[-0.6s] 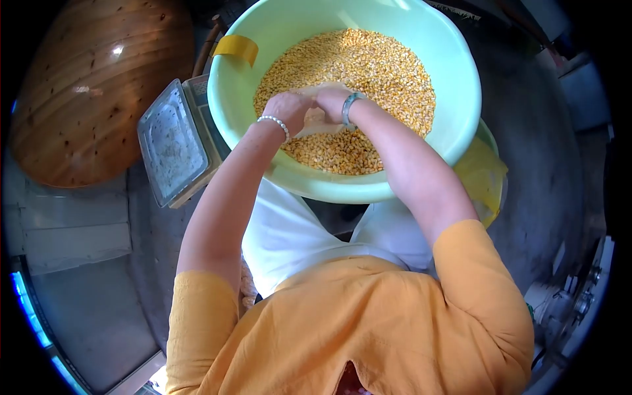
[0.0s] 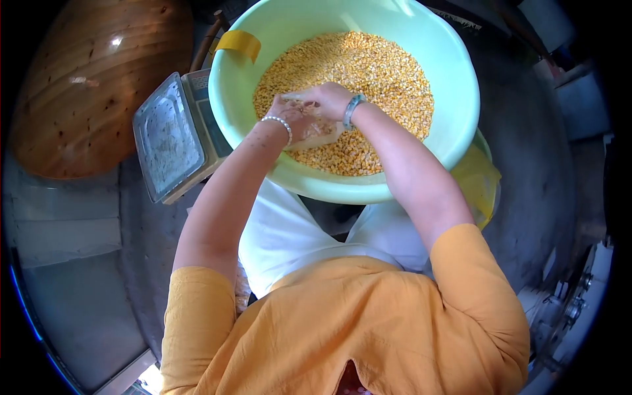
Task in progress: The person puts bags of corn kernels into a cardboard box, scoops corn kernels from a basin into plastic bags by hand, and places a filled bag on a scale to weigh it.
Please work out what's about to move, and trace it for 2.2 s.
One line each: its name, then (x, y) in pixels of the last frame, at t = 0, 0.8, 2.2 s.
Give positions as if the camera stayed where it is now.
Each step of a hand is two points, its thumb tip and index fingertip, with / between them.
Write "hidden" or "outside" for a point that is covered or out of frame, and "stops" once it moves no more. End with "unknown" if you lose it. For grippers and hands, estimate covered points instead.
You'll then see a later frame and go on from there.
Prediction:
left hand: (299, 134)/(314, 118) (313, 122)/(319, 114) (281, 117)/(279, 86)
right hand: (315, 109)/(307, 105) (344, 120)/(337, 126) (335, 106)/(345, 92)

